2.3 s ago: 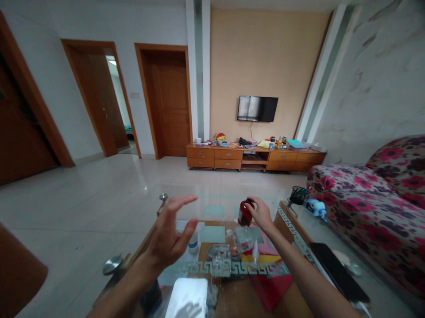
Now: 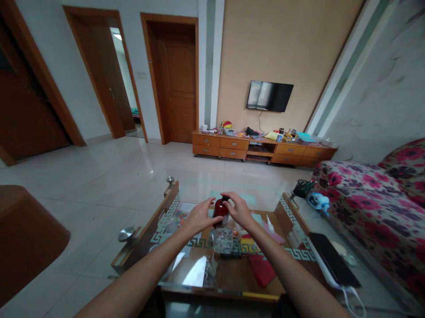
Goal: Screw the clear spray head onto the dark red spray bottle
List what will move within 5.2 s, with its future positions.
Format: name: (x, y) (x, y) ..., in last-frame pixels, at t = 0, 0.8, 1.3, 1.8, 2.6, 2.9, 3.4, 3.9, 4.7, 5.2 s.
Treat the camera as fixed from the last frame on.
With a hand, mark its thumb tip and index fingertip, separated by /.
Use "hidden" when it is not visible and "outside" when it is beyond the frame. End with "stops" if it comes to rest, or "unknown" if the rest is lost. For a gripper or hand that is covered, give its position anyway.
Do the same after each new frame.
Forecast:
dark red bottle: (220, 212) (219, 211) (205, 213) (202, 216) (218, 222) (224, 224) (224, 226) (219, 227) stops
clear square glass container: (222, 239) (222, 239) (222, 239) (222, 242) (244, 218) (247, 218) (246, 219) (243, 219) stops
small black bottle cap: (225, 198) (257, 207) (260, 211) (263, 216) hidden hidden hidden hidden hidden hidden
left hand: (222, 218)/(216, 200) (223, 214)/(219, 197) (207, 216)/(206, 198) (204, 227)/(202, 210) (219, 236)/(220, 212) (226, 238)/(226, 213) (227, 239)/(227, 214) (223, 243)/(220, 217) (223, 246)/(219, 219) (224, 247)/(219, 220)
right hand: (227, 202)/(221, 196) (254, 208)/(254, 206) (240, 216)/(236, 210) (230, 256)/(228, 231) (246, 228)/(248, 208) (250, 229)/(250, 207) (251, 230)/(246, 207) (249, 229)/(243, 208) (250, 229)/(240, 209) (251, 229)/(240, 209)

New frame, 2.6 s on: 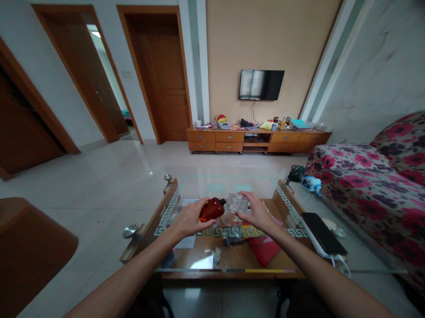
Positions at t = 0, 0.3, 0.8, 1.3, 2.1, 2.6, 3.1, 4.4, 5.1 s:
left hand: (213, 221)/(213, 201) (220, 222)/(219, 200) (220, 223)/(219, 201) (217, 227)/(214, 205) (218, 230)/(213, 206) stops
right hand: (239, 212)/(239, 194) (242, 212)/(240, 193) (243, 213)/(237, 193) (241, 213)/(233, 194) (242, 212)/(230, 195) (242, 212)/(229, 195) stops

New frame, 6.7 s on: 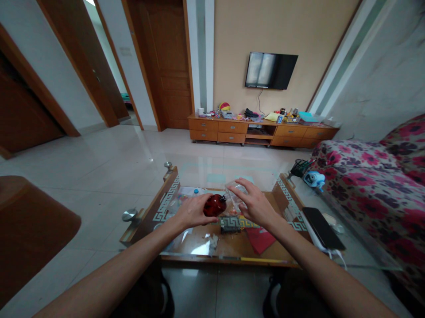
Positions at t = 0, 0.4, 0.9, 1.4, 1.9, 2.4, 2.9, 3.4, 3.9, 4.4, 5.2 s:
right hand: (245, 203)/(229, 188) (245, 203)/(229, 188) (244, 204)/(227, 189) (244, 203)/(227, 189) (245, 204)/(228, 189) (244, 204)/(227, 190) (243, 204)/(226, 191) (242, 201)/(224, 190) (242, 200)/(222, 188) (238, 202)/(218, 192) (235, 202)/(219, 194)

